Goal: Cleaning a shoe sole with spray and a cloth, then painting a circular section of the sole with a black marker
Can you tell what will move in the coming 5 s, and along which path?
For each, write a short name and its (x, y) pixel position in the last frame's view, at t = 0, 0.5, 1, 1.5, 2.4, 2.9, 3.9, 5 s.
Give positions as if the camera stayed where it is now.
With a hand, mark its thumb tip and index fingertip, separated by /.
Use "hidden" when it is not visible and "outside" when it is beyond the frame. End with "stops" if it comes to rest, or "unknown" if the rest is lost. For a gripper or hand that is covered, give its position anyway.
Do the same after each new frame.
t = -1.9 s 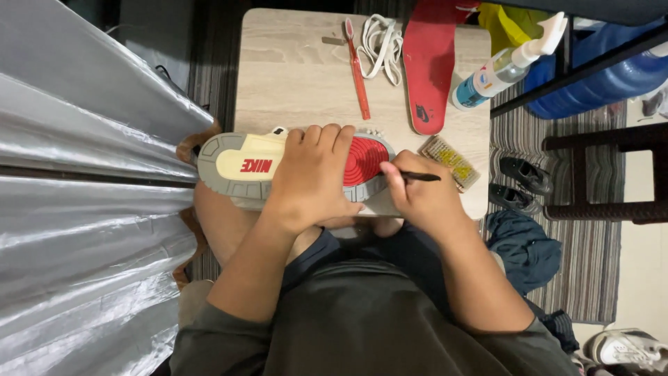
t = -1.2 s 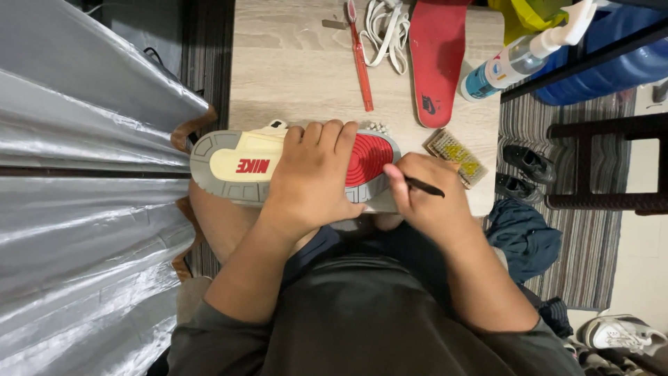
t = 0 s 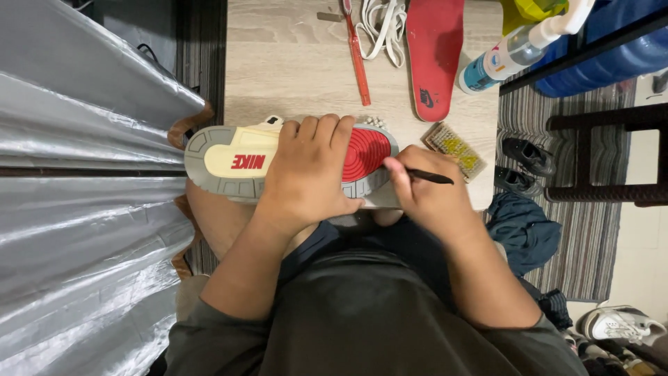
thin black pen-like tool: (422, 174) (423, 158) (428, 161) (428, 140) (425, 127) (438, 135) (468, 183) (545, 56)
clear spray bottle with blue label: (510, 54) (510, 54) (510, 54) (510, 54) (510, 54) (510, 54) (510, 54) (526, 46)
right hand: (389, 160)/(397, 174) (391, 151)/(399, 162) (395, 154)/(401, 162) (401, 139)/(405, 146) (391, 131)/(397, 135) (395, 139)/(398, 143) (425, 156)/(417, 157) (523, 27)/outside

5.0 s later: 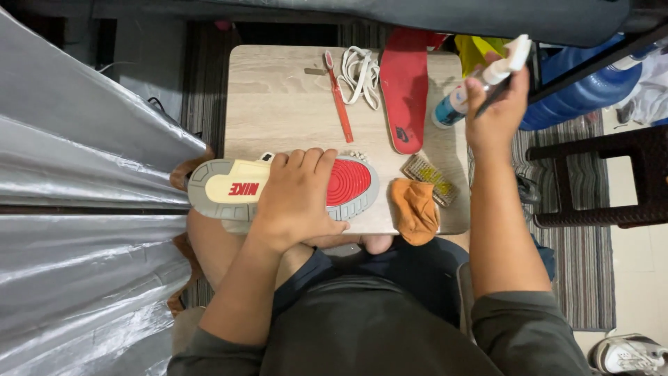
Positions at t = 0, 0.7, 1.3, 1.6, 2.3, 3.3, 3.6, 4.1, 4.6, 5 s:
thin black pen-like tool: (492, 97) (450, 230) (420, 223) (416, 216) (500, 189) (499, 120) (527, 214) (420, 183) (409, 164) (407, 165)
clear spray bottle with blue label: (475, 90) (422, 241) (407, 247) (407, 242) (460, 182) (460, 100) stops
right hand: (470, 76)/(503, 51) (418, 223)/(404, 193) (389, 218)/(379, 211) (387, 213)/(382, 214) (471, 162)/(465, 134) (498, 92)/(514, 68) (519, 173)/(509, 146) (408, 178)/(402, 177) (396, 162)/(390, 162) (390, 158)/(387, 169)

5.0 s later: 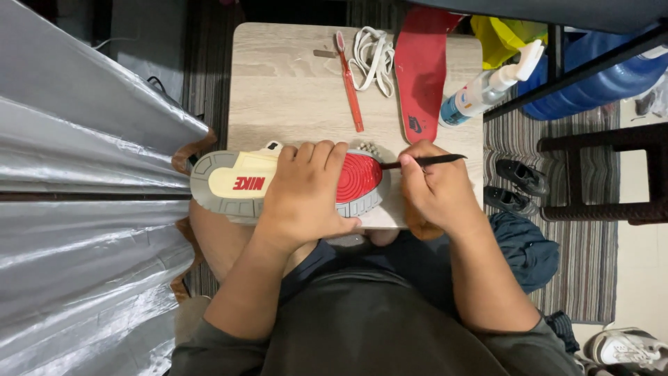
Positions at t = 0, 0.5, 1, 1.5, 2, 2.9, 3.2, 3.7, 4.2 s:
thin black pen-like tool: (424, 161) (422, 162) (419, 157) (424, 157) (422, 156) (426, 175) (428, 191) (422, 171) (421, 192)
right hand: (407, 154)/(402, 165) (397, 156)/(391, 163) (385, 157)/(386, 162) (393, 152)/(393, 166) (387, 157)/(389, 164) (397, 166)/(396, 176) (404, 176)/(397, 185) (386, 167)/(388, 169) (395, 177)/(394, 186)

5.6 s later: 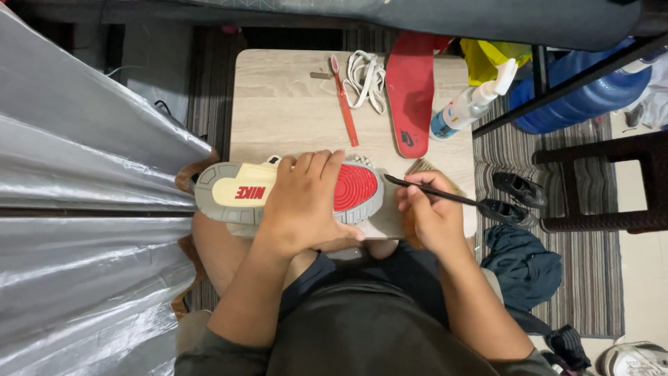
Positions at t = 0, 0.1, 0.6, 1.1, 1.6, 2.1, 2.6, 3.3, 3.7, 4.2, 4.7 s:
thin black pen-like tool: (432, 191) (435, 188) (431, 188) (412, 168) (414, 169) (411, 168) (413, 163) (416, 204) (417, 196) (417, 200) (411, 171)
left hand: (359, 244)/(340, 154) (354, 248)/(341, 153) (352, 233)/(340, 158) stops
right hand: (413, 185)/(408, 179) (417, 184)/(410, 179) (408, 181)/(402, 180) (388, 169)/(385, 172) (391, 167)/(387, 172) (382, 170)/(379, 174) (387, 163)/(386, 173) (392, 190)/(391, 199) (388, 190)/(388, 196) (386, 191)/(387, 196) (381, 174)/(383, 175)

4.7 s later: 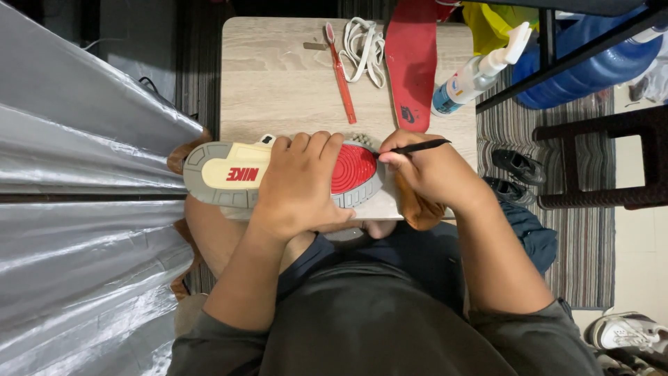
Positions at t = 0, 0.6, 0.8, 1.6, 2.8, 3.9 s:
thin black pen-like tool: (412, 148) (430, 149) (423, 151) (417, 156) (418, 156) (415, 151)
right hand: (381, 151)/(383, 152) (401, 147)/(394, 154) (392, 149)/(389, 155) (385, 153)/(385, 163) (389, 149)/(388, 163) (384, 145)/(384, 155)

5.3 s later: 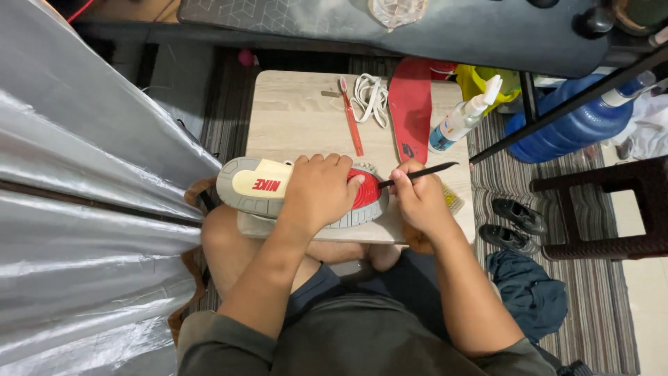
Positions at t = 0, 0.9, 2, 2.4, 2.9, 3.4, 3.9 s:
thin black pen-like tool: (419, 173) (412, 177) (415, 174) (417, 182) (417, 192) (414, 189) (412, 184)
right hand: (398, 169)/(394, 181) (393, 169)/(388, 179) (392, 170)/(390, 179) (396, 178)/(392, 187) (395, 185)/(391, 196) (392, 180)/(388, 190) (392, 176)/(390, 185)

